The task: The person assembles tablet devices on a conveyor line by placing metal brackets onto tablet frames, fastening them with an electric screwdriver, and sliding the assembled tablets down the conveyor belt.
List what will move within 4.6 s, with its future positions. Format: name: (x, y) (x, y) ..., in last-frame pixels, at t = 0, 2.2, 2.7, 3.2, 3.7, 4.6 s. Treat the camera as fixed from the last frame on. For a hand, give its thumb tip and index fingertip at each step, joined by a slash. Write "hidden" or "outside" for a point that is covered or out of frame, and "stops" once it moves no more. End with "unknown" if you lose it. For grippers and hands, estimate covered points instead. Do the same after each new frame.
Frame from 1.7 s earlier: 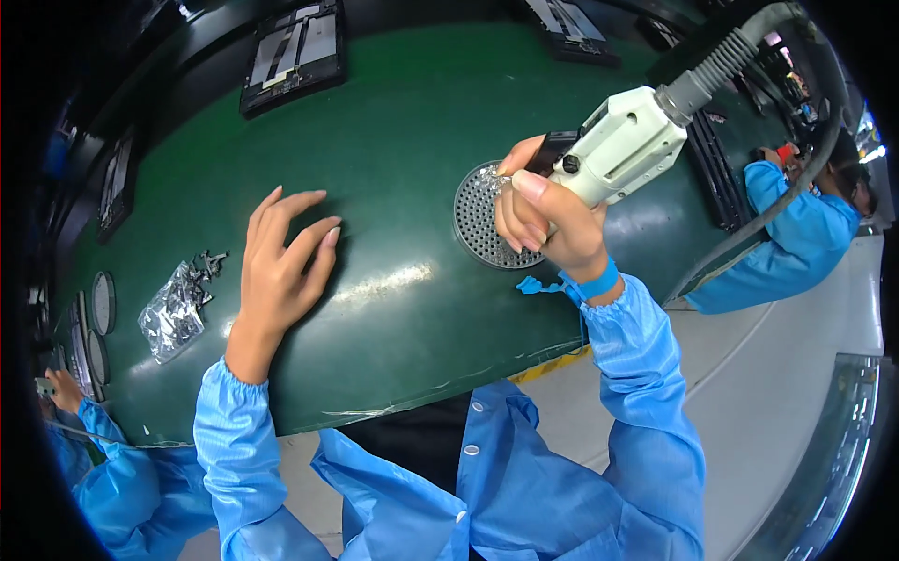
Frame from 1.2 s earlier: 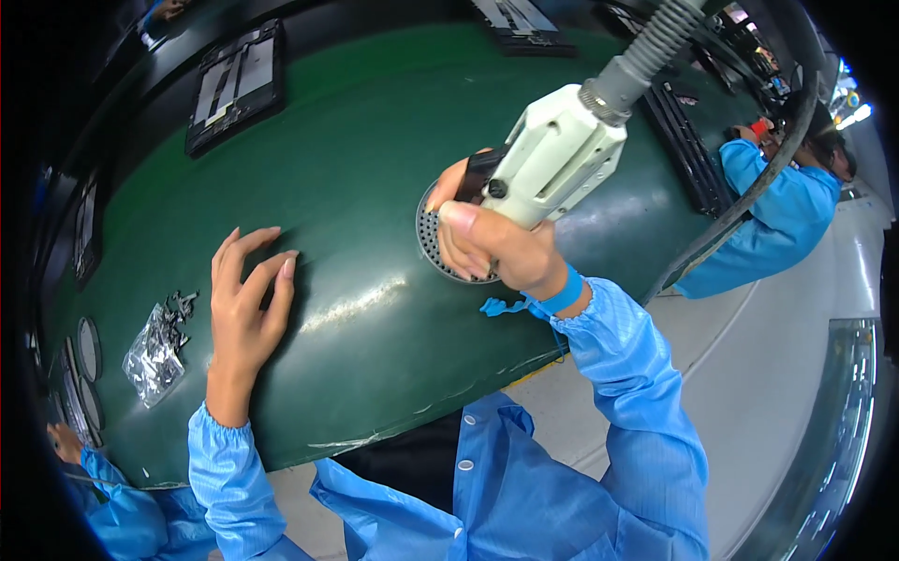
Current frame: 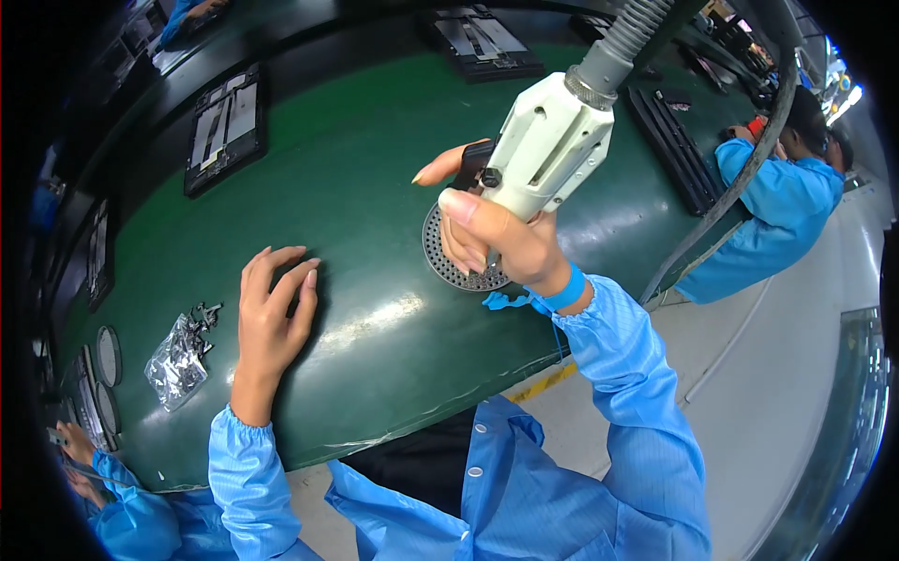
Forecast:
white corded electric screwdriver: (545, 147) (562, 122) (567, 119) stops
open black tablet frame: (485, 42) (485, 42) (485, 42) (380, 360) (385, 356) (387, 361)
small metal bracket: hidden (221, 306) (229, 254) (310, 254) (318, 252) (313, 261)
left hand: (311, 278)/(313, 263) (211, 297)/(206, 289) (226, 269)/(228, 252) (303, 259)/(304, 251) (310, 254)/(308, 253) (305, 260)/(312, 262)
right hand: (450, 199)/(423, 179) (507, 144)/(485, 127) (505, 146)/(484, 126) stops

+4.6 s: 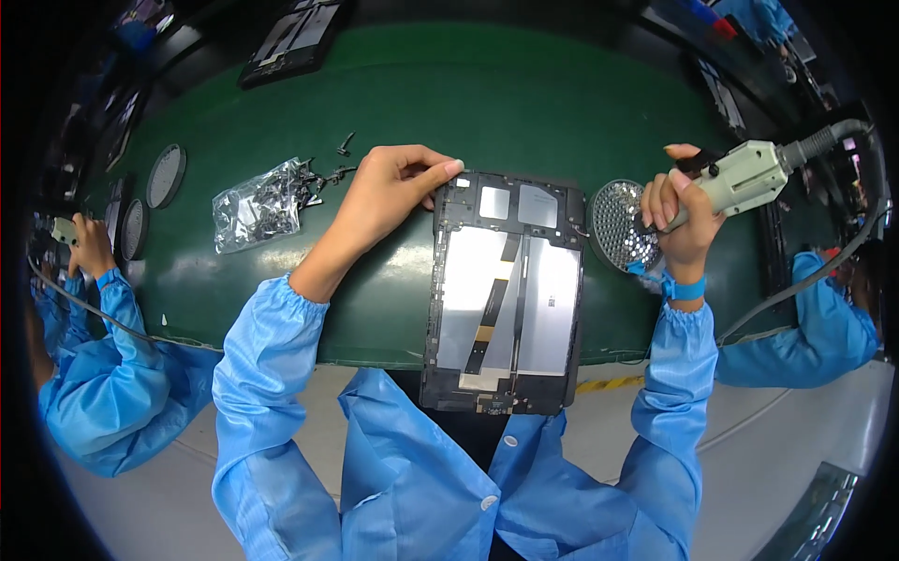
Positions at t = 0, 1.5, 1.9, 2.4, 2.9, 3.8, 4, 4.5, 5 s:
white corded electric screwdriver: (737, 182) (695, 141) (575, 98) (528, 114) (527, 111) (518, 108) (520, 108) (514, 102) (595, 88)
open black tablet frame: (504, 292) (519, 329) (514, 334) (507, 338) (505, 337) (500, 334) (501, 334) (492, 332) (509, 329)
small metal bracket: (462, 171) (468, 211) (466, 219) (466, 222) (468, 220) (463, 224) (464, 223) (445, 222) hidden
left hand: (459, 166)/(456, 171) (466, 204)/(454, 210) (460, 220)/(464, 221) (453, 223)/(460, 229) (454, 223)/(462, 227) (449, 224)/(464, 222) (452, 224)/(459, 228) (437, 248)/(436, 214) (499, 441)/(499, 386)
right hand: (682, 174)/(669, 145) (604, 143)/(576, 113) (469, 126)/(447, 118) (453, 138)/(435, 130) (464, 130)/(438, 120) (442, 127)/(457, 179) (447, 123)/(447, 157) (425, 130)/(433, 150) (485, 97)/(482, 93)

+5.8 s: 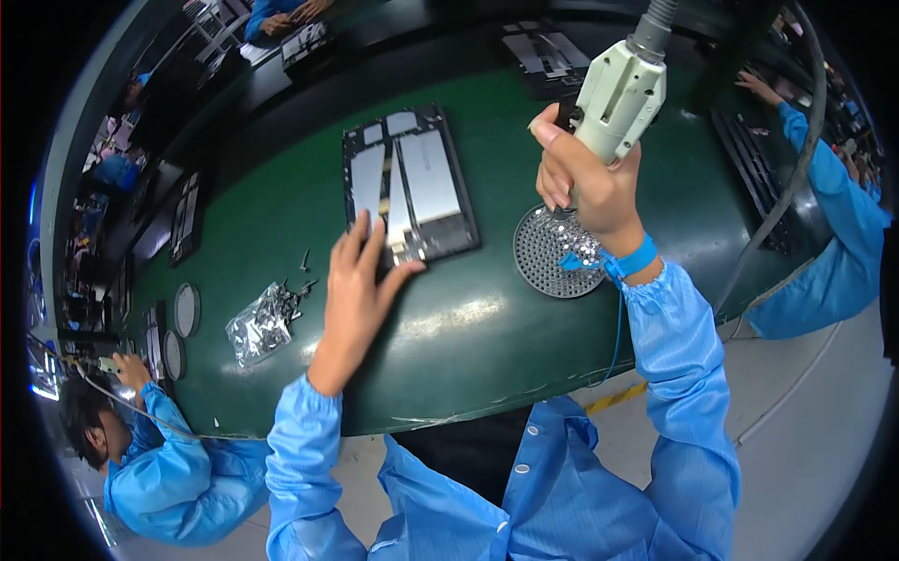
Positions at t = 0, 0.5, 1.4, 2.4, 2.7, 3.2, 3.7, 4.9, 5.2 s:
white corded electric screwdriver: (615, 104) (669, 146) (634, 187) stops
open black tablet frame: (407, 185) (372, 94) (259, 171) stops
left hand: (418, 267)/(381, 223) (378, 136)/(359, 117) (401, 243)/(404, 230) (406, 245)/(408, 230) (408, 246)/(408, 233) unknown
right hand: (548, 126)/(540, 123) (601, 160)/(591, 154) (562, 215)/(555, 218) (564, 214)/(564, 220) (571, 213)/(552, 207) (571, 213)/(563, 215) (566, 212)/(563, 218) (566, 215)/(553, 211) (570, 213)/(546, 199)

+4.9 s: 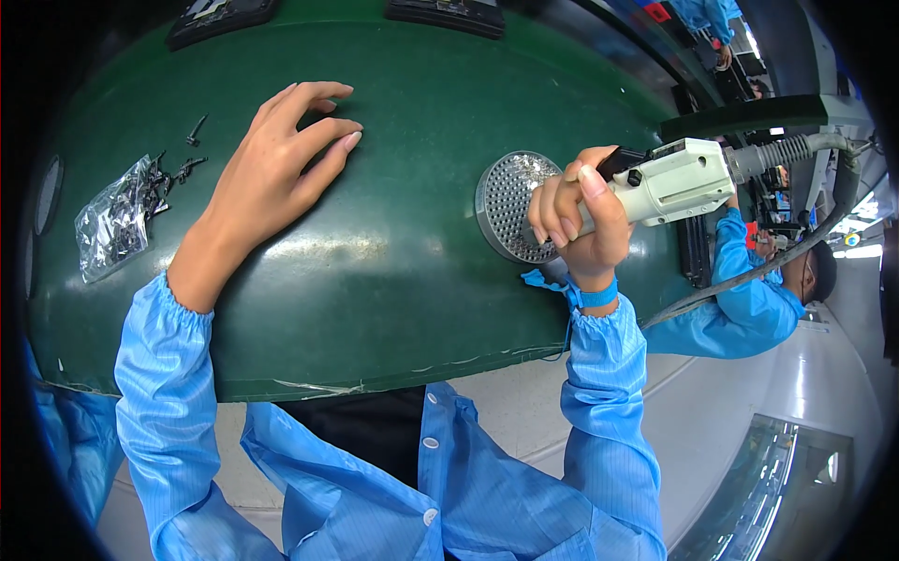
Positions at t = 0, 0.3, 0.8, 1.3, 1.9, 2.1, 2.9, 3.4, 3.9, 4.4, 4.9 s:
white corded electric screwdriver: (671, 182) (671, 182) (671, 184) (685, 179) (650, 194) (661, 193) (667, 188) (671, 190) (682, 188) (658, 166) (382, 38)
open black tablet frame: (447, 13) (447, 13) (447, 13) (447, 13) outside (380, 31) (362, 301) (363, 302) (360, 301) (364, 332) (350, 354)
small metal bracket: hidden hidden hidden hidden hidden hidden (211, 129) (306, 157) (308, 158) (331, 194) (323, 205)
left hand: (348, 143)/(348, 129) (348, 144)/(348, 131) (348, 146)/(348, 133) (361, 1)/outside outside (324, 60)/(314, 73) (216, 136)/(192, 138) (297, 170)/(293, 164) (302, 166)/(302, 155) (314, 196)/(321, 182) (307, 209)/(326, 201)
right hand: (588, 174)/(572, 164) (591, 174)/(566, 148) (593, 176)/(567, 135) (620, 169)/(593, 125) (585, 184)/(580, 159) (601, 180)/(588, 152) (609, 172)/(590, 147) (611, 179)/(591, 151) (620, 173)/(591, 144) (574, 143)/(527, 108) (280, 90)/(253, 83)

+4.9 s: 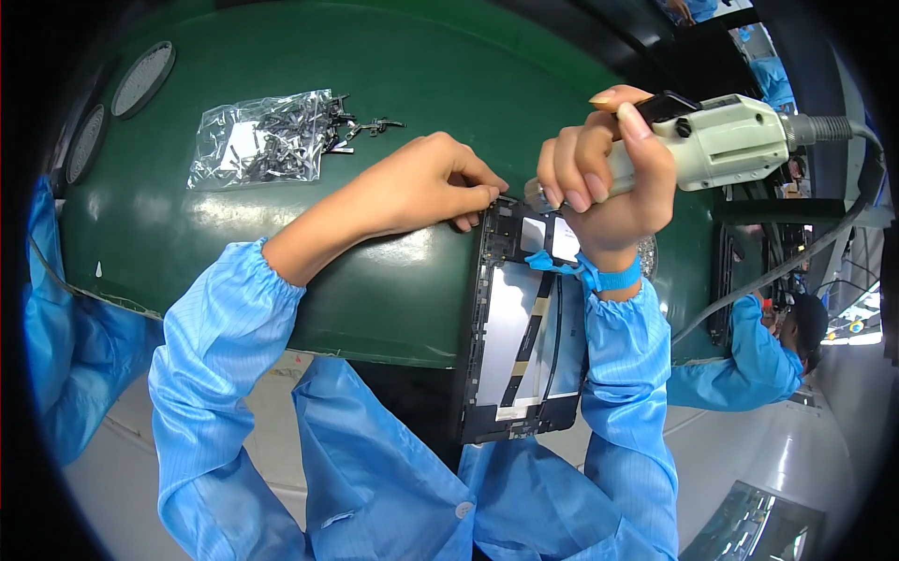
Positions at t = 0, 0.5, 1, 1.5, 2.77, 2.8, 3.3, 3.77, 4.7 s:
white corded electric screwdriver: (714, 144) (685, 141) (675, 134) (666, 115) (738, 176) (742, 187) (755, 250) (742, 249) (716, 220)
open black tablet frame: (525, 323) (514, 329) (505, 325) (509, 323) (593, 243) (608, 220) (580, 26) (664, 78) (664, 78)
left hand: (495, 195)/(502, 195) (501, 199)/(499, 201) (495, 203)/(502, 201) (498, 200)/(496, 205) (490, 369)/(488, 285) (492, 330)/(493, 245) (521, 50)/(523, 24) (599, 290)/(615, 279) (519, 194)/(530, 190)
right hand: (633, 119)/(595, 94) (601, 118)/(553, 99) (599, 118)/(550, 97) (578, 100)/(549, 129) (682, 156)/(672, 145) (691, 166)/(683, 154) (721, 227)/(721, 214) (702, 237)/(696, 219) (665, 205)/(654, 193)

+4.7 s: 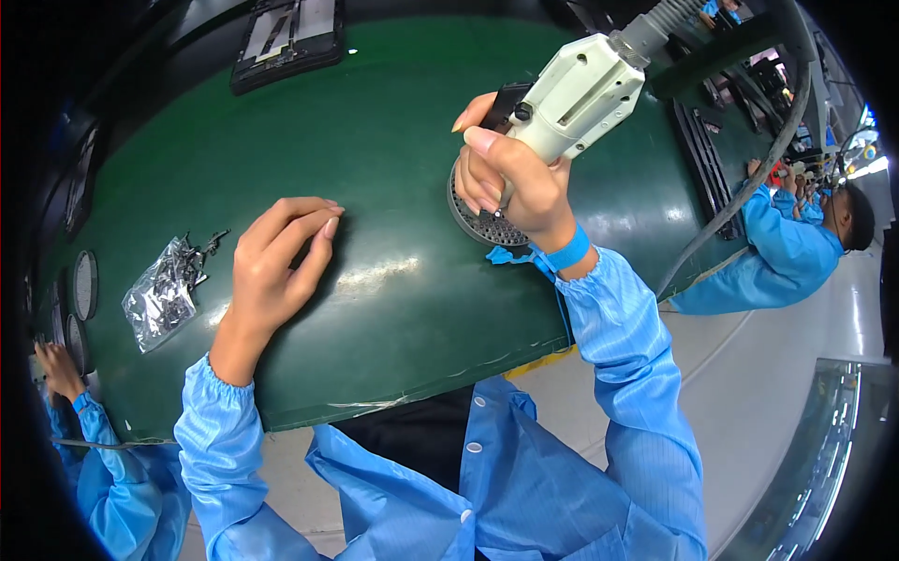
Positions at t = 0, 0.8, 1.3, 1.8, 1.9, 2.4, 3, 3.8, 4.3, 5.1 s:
white corded electric screwdriver: (576, 101) (568, 105) (565, 96) (549, 98) (557, 100) (596, 57) (529, 29) (588, 84) (612, 63) (599, 67)
left hand: (332, 226)/(335, 217) (338, 227)/(341, 220) (336, 227)/(343, 218) (337, 228)/(344, 219) (339, 229)/(345, 221) (328, 223)/(330, 217) (315, 194)/(314, 198) (370, 239)/(362, 238) (359, 235)/(360, 231) (360, 236)/(359, 231)
right hand: (478, 132)/(460, 125) (475, 135)/(470, 134) (475, 132)/(471, 132) (462, 133)/(458, 125) (472, 129)/(457, 102) (479, 73)/(472, 60) (423, 60)/(408, 48) (503, 100)/(496, 83) (520, 81)/(519, 87) (507, 85)/(502, 87)

